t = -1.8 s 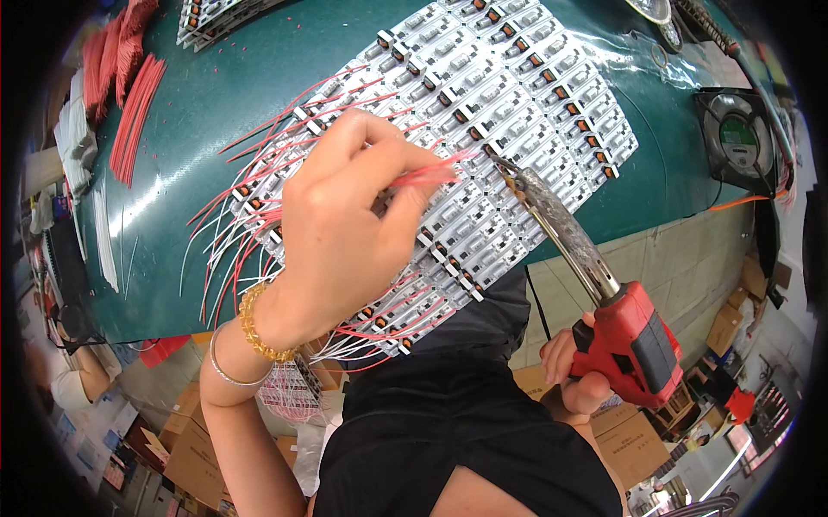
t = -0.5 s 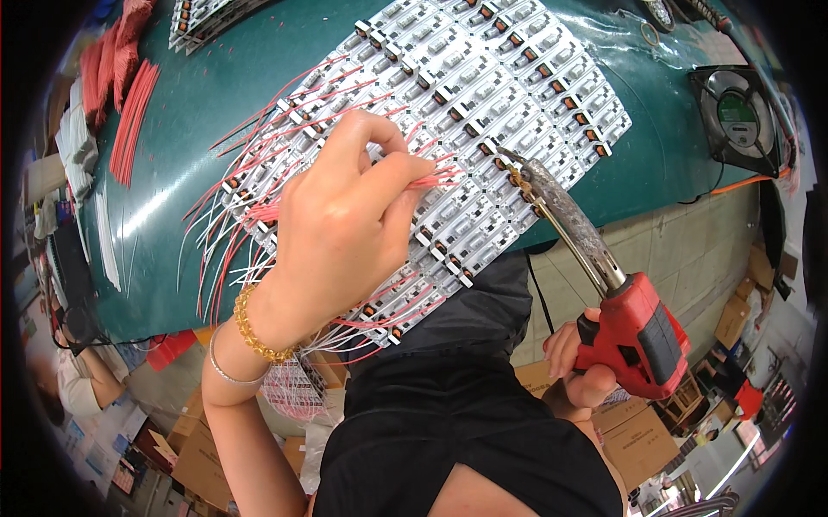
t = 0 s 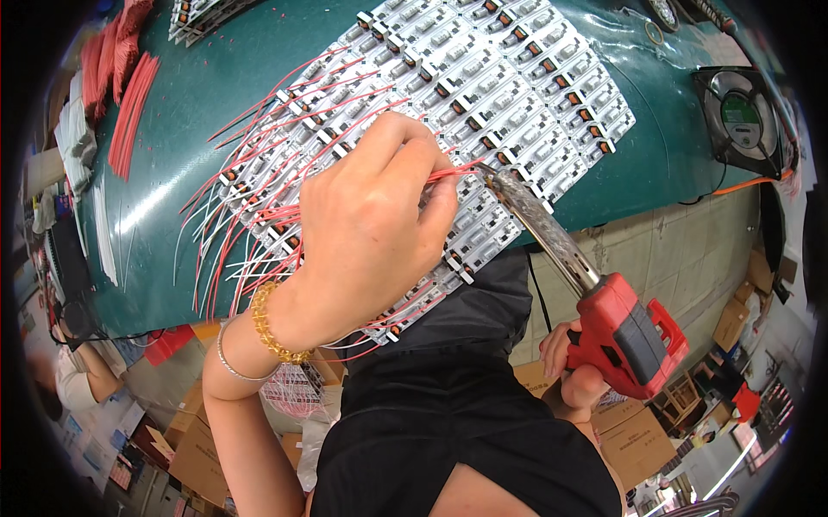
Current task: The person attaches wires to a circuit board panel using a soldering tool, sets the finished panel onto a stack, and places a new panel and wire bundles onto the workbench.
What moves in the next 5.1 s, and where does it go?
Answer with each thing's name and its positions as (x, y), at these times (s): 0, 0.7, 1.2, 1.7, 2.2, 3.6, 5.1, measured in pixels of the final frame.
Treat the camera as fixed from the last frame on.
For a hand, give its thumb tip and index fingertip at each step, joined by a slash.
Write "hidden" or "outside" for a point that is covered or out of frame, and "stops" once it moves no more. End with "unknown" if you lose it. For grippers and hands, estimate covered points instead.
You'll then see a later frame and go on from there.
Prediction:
red soldering gun: (605, 300) (610, 299) (606, 307) (603, 312) (613, 321) (621, 329) (619, 345)
bunch of red wires: (427, 178) (417, 174) (451, 197) (444, 203) (448, 204) (465, 210) (493, 215)
left hand: (432, 177)/(423, 170) (430, 178)/(420, 174) (445, 192)/(435, 192) (443, 200)/(437, 200) (450, 193)/(440, 199) (465, 212)/(457, 211) (481, 225)/(487, 224)
right hand: (593, 352)/(558, 323) (591, 388)/(571, 299) unknown

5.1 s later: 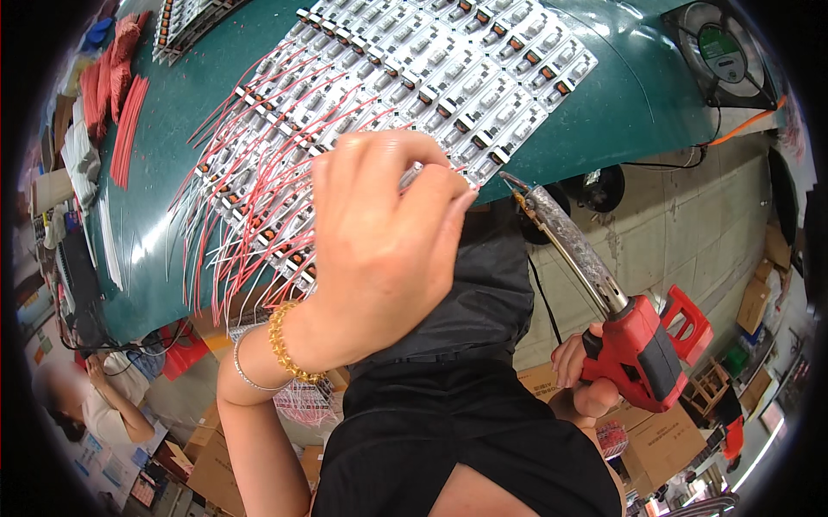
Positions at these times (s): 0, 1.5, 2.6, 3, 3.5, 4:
red soldering gun: (626, 322) (646, 264) hidden (706, 64) (483, 32) (485, 47)
bunch of white wires: hidden hidden (82, 237) (150, 132) (262, 81) (257, 84)
left hand: (442, 188)/(440, 182) (186, 275)/(177, 279) (91, 232)/(92, 223) (162, 129)/(158, 133) (281, 64)/(272, 72) (277, 63)/(269, 74)
right hand: (610, 404)/(584, 308) (619, 352)/(609, 258) (783, 276)/(791, 172) (730, 237)/(682, 111) (516, 122)/(502, 96) (490, 151)/(498, 151)

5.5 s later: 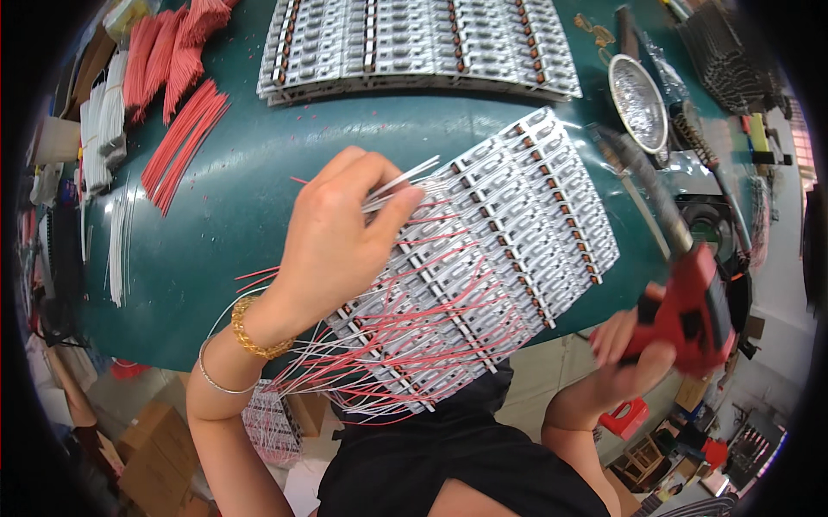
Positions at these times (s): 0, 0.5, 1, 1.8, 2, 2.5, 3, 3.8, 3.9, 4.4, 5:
red soldering gun: (686, 271) (580, 291) (588, 301) (581, 315) (573, 316) (569, 311) (591, 317) (586, 326) (587, 326) (573, 329) (596, 334)
bunch of white wires: (378, 196) (387, 212) (391, 212) (403, 222) (404, 221) (405, 220) (406, 219) (410, 233) (406, 234) (414, 237) (399, 236)
left hand: (417, 189)/(400, 189) (414, 205)/(395, 204) (414, 205)/(396, 205) (424, 217)/(412, 213) (422, 216)/(409, 214) (423, 216)/(407, 213) (424, 216)/(408, 212) (435, 228)/(426, 223) (432, 229)/(423, 223) (429, 234)/(420, 232) (434, 232)/(428, 227)
right hand: (679, 356)/(656, 283) (578, 378)/(553, 321) (569, 387)/(558, 324) (568, 399)/(555, 336) (544, 395)/(553, 341) (543, 393)/(554, 333) (567, 400)/(558, 327) (572, 404)/(552, 340) (574, 403)/(553, 340) (536, 408)/(544, 352) (575, 410)/(559, 339)

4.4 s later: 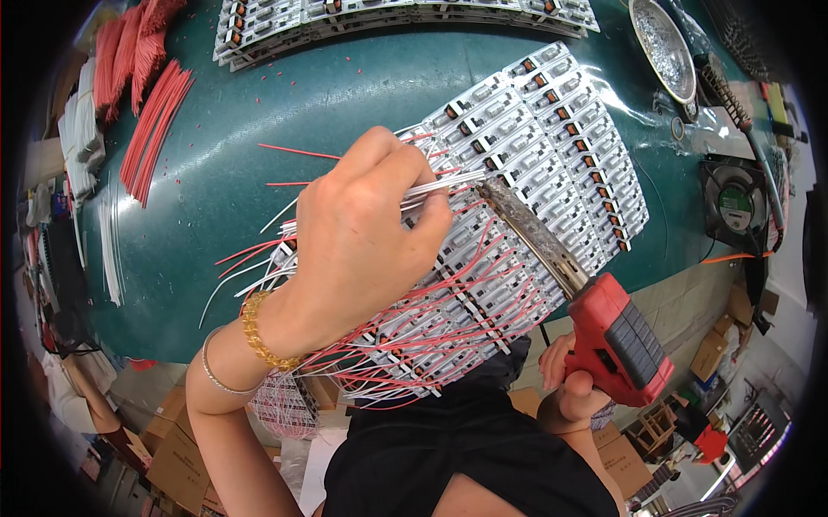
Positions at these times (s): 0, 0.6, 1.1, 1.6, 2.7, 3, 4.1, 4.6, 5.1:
red soldering gun: (596, 300) (623, 309) (602, 308) (610, 312) (596, 322) (602, 323) (621, 333) (602, 329) (610, 330)
bunch of white wires: (406, 198) (387, 198) (422, 209) (422, 206) (439, 221) (433, 220) (417, 208) (457, 223) (463, 224)
left hand: (424, 193)/(413, 191) (429, 190)/(421, 185) (429, 206)/(425, 202) (428, 203)/(423, 196) (449, 217)/(443, 211) (452, 215)/(445, 209) (455, 213)/(445, 197) (468, 229)/(457, 225) (473, 232)/(461, 225)
right hand: (553, 391)/(564, 324) (596, 399)/(581, 311) (587, 395)/(570, 331) (587, 401)/(576, 319) (568, 386)/(557, 348) (577, 402)/(565, 352) (600, 413)/(584, 329) (588, 410)/(557, 389) (589, 411)/(581, 338)

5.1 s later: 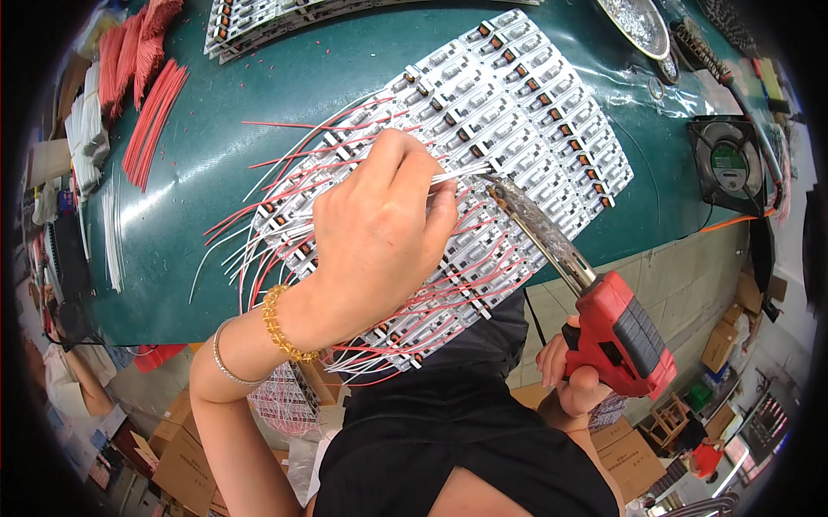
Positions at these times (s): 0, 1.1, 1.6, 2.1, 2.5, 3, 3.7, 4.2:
red soldering gun: (603, 297) (598, 319) (600, 326) (612, 330) (589, 325) (607, 328) (591, 336) (611, 345)
bunch of white wires: (431, 184) (446, 218) (448, 217) (449, 233) (460, 231) (454, 237) (460, 244) (463, 243)
left hand: (443, 191)/(428, 183) (447, 213)/(442, 214) (452, 215)/(442, 209) (456, 224)/(447, 225) (457, 228)/(453, 229) (455, 226)/(453, 225) (470, 232)/(465, 239) (471, 230)/(467, 237)
right hand: (585, 386)/(574, 310) (580, 388)/(559, 344) (563, 368)/(556, 343) (590, 412)/(578, 327) (554, 381)/(556, 347) (585, 405)/(579, 330) (564, 385)/(554, 358) (575, 415)/(572, 339)

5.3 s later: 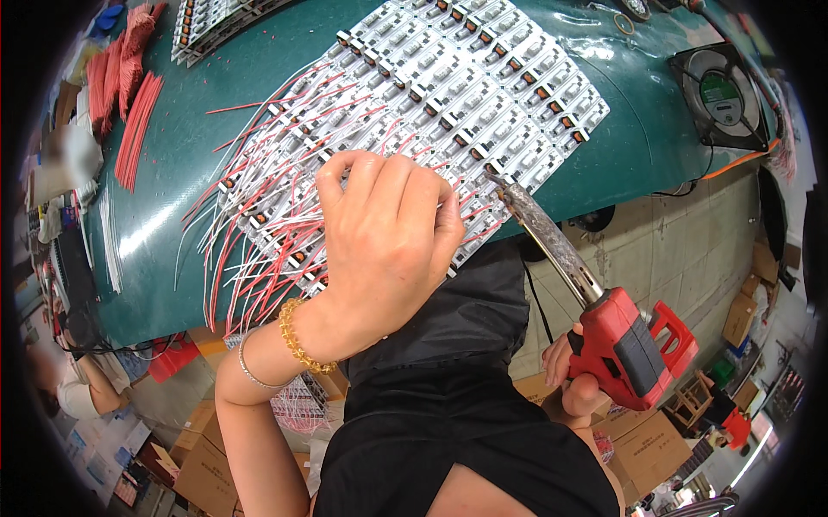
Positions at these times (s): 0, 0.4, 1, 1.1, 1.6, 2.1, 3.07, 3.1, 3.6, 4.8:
red soldering gun: (608, 314) (641, 289) (629, 270) (635, 269) (649, 267) (649, 276) (614, 335) (613, 335) (619, 336) (608, 348)
small bunch of white wires: hidden hidden (115, 206) (107, 212) (76, 198) (182, 215) (449, 223) (449, 223) (454, 223) (466, 243)
left hand: (444, 197)/(442, 198) (388, 208)/(379, 188) (112, 212)/(110, 213) (104, 216)/(103, 218) (105, 203)/(108, 207) (199, 207)/(188, 202) (456, 220)/(446, 219) (456, 221)/(447, 220) (458, 220)/(447, 221) (474, 223)/(466, 229)
right hand: (569, 386)/(555, 333) (622, 386)/(603, 289) (620, 363)/(595, 278) (624, 360)/(598, 275) (637, 352)/(610, 271) (638, 364)/(609, 282) (596, 406)/(568, 388) (588, 404)/(566, 389) (591, 409)/(566, 388) (566, 418)/(564, 389)

